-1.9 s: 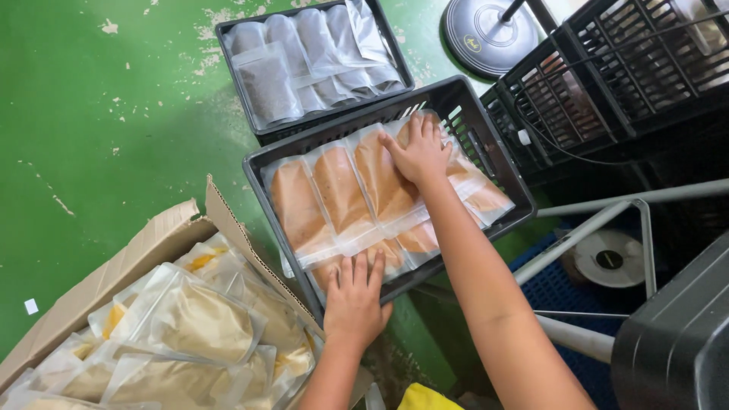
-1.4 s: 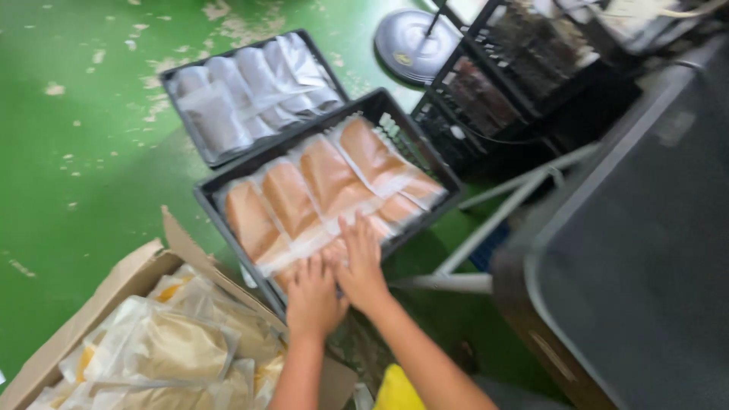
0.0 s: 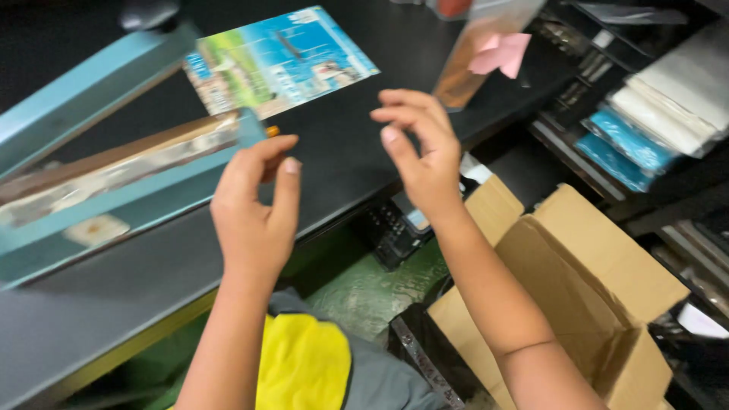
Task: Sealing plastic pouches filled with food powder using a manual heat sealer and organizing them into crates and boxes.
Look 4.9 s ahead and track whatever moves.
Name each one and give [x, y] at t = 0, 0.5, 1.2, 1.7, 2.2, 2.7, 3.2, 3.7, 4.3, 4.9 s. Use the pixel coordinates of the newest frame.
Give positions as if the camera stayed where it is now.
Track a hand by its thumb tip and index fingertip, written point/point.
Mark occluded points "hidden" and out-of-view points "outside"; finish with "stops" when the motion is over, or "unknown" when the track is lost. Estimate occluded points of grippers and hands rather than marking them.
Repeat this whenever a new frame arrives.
orange powder pouch with pink note: [478, 51] [478, 51] [476, 41] [402, 70] [198, 136] outside outside outside outside outside
left hand: [287, 162]/[292, 142] [462, 84]/[443, 48] [487, 62]/[445, 63] [415, 90]/[400, 101] [192, 170]/[207, 167] outside outside outside outside outside
right hand: [389, 128]/[377, 115] [524, 74]/[546, 50] [473, 73]/[491, 51] [423, 105]/[432, 88] [244, 172]/[251, 125] outside outside outside outside outside

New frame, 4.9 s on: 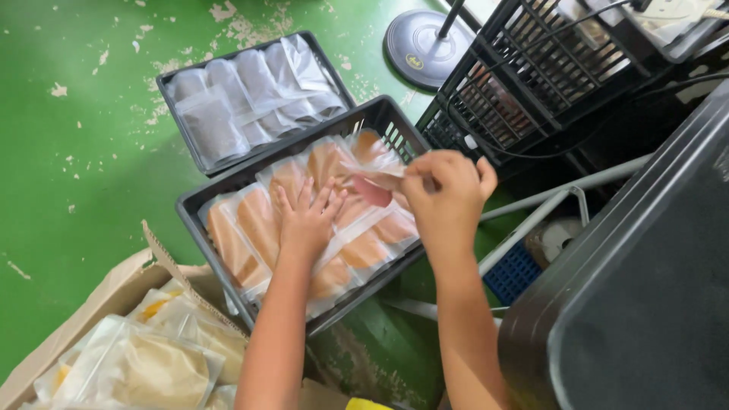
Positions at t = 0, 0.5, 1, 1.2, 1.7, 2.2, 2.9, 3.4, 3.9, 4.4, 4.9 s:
orange powder pouch with pink note: [378, 182] [364, 179] [385, 152] stops
left hand: [330, 217]/[345, 195] [325, 213]/[335, 193] [327, 213]/[344, 191] [324, 215]/[346, 188] [339, 206]/[311, 174] [343, 222]/[317, 180] [339, 221]/[317, 180] [338, 222]/[320, 180] [329, 243]/[333, 220] [399, 307]/[406, 282] outside/[507, 384]
right hand: [412, 173]/[408, 176] [328, 199]/[362, 164] [343, 198]/[366, 170] [351, 231]/[365, 206] [366, 225]/[362, 224] [362, 228]/[362, 231] [340, 214]/[336, 196] [334, 240]/[333, 223] [323, 323]/[338, 277] [401, 388]/[412, 334] outside

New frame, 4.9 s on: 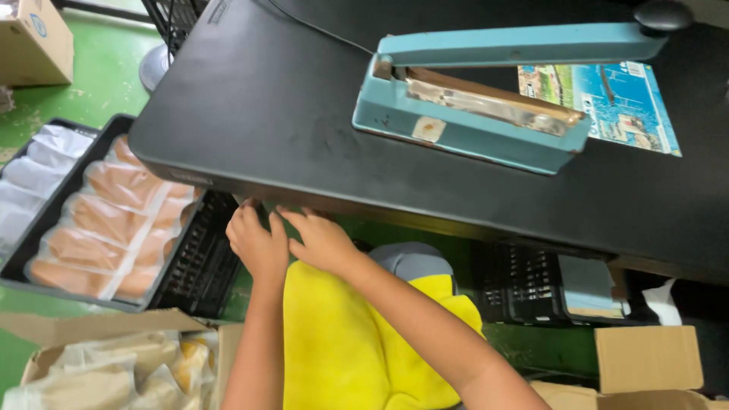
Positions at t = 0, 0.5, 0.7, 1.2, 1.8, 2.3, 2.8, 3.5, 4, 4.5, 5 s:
yellow towel: [367, 342] [367, 342] [367, 342] [367, 342] [397, 357] [398, 351] [390, 345] [390, 350] [387, 344] [392, 357] [392, 358]
left hand: [274, 216]/[254, 203] [340, 228]/[323, 212] [352, 249]/[346, 229] [323, 315]/[324, 294] [373, 307]/[363, 272] [347, 322]/[337, 291] [354, 334]/[347, 307] [373, 329]/[364, 294] [359, 323]/[344, 293] [356, 338]/[338, 306] [350, 333]/[335, 304]
right hand: [287, 243]/[279, 212] [356, 265]/[343, 224] [372, 280]/[358, 236] [416, 321]/[420, 274] [472, 339]/[485, 301] [535, 362]/[538, 340] [477, 310]/[484, 288] [473, 380]/[470, 364] [471, 394]/[464, 383] [452, 363]/[459, 330] [501, 328]/[526, 306]

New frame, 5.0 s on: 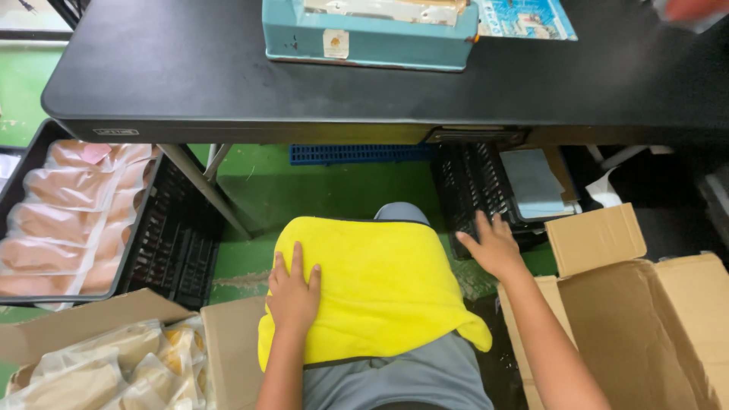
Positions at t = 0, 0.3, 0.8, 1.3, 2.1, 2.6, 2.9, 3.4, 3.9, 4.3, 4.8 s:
left hand: [314, 266]/[297, 246] [314, 268]/[297, 246] [313, 266]/[294, 245] [312, 268]/[294, 246] [306, 263]/[286, 244] [305, 263]/[287, 243] [307, 265]/[306, 241] [317, 262]/[311, 246] stops
right hand: [458, 235]/[479, 213] [406, 278]/[398, 261] [417, 258]/[416, 233] [431, 247]/[434, 243] [420, 254]/[430, 228] [419, 256]/[430, 231] [419, 257]/[429, 231] [420, 256]/[419, 232] [418, 256]/[410, 228] [382, 252]/[369, 232] [370, 251]/[357, 232]

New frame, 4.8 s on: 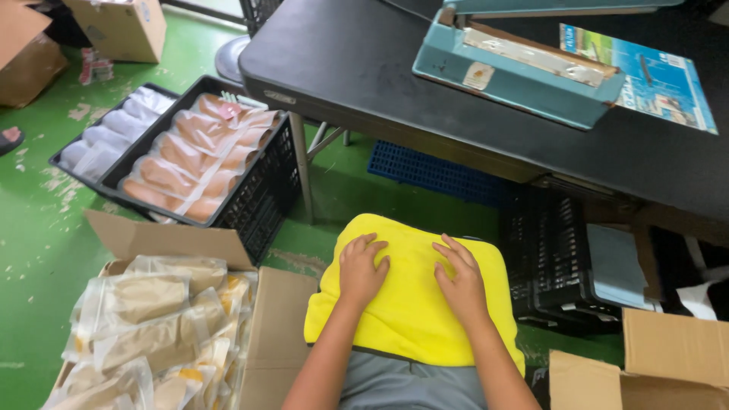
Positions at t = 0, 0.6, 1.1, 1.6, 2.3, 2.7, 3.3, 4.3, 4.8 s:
left hand: [386, 259]/[385, 245] [385, 254]/[385, 240] [373, 250]/[372, 235] [366, 244]/[366, 229] [371, 244]/[371, 228] [374, 245]/[376, 232] [382, 251]/[385, 239] stops
right hand: [439, 266]/[433, 245] [416, 264]/[408, 243] [397, 268]/[387, 248] [390, 273]/[380, 252] [394, 272]/[385, 251] [395, 274]/[386, 253] [399, 277]/[391, 257] [408, 273]/[403, 253] [414, 271]/[409, 252]

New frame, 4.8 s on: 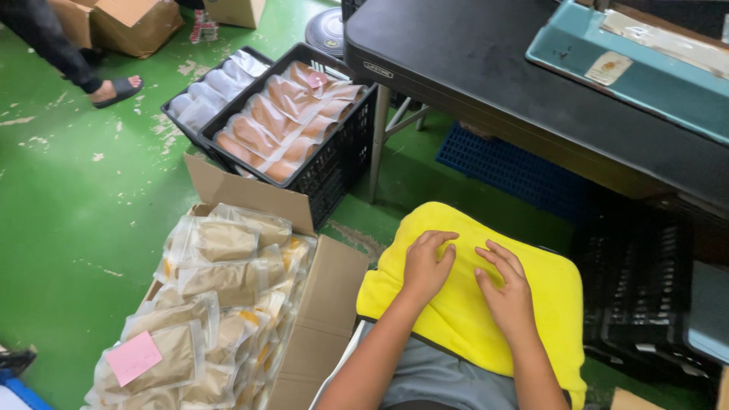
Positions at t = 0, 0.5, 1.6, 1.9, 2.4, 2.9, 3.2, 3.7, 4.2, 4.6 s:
left hand: [452, 246]/[457, 236] [470, 250]/[480, 236] [608, 291]/[622, 284] [605, 297]/[615, 291] [560, 269]/[568, 263] [481, 244]/[482, 237] [478, 249]/[484, 241] [442, 245]/[449, 228] [356, 233]/[362, 217] [308, 252]/[309, 237]
right hand: [479, 272]/[477, 251] [515, 274]/[518, 250] [662, 315]/[662, 296] [668, 322]/[668, 304] [632, 310]/[634, 291] [528, 313]/[536, 285] [535, 310]/[546, 282] [483, 275]/[484, 241] [380, 258]/[366, 229] [312, 279]/[294, 253]

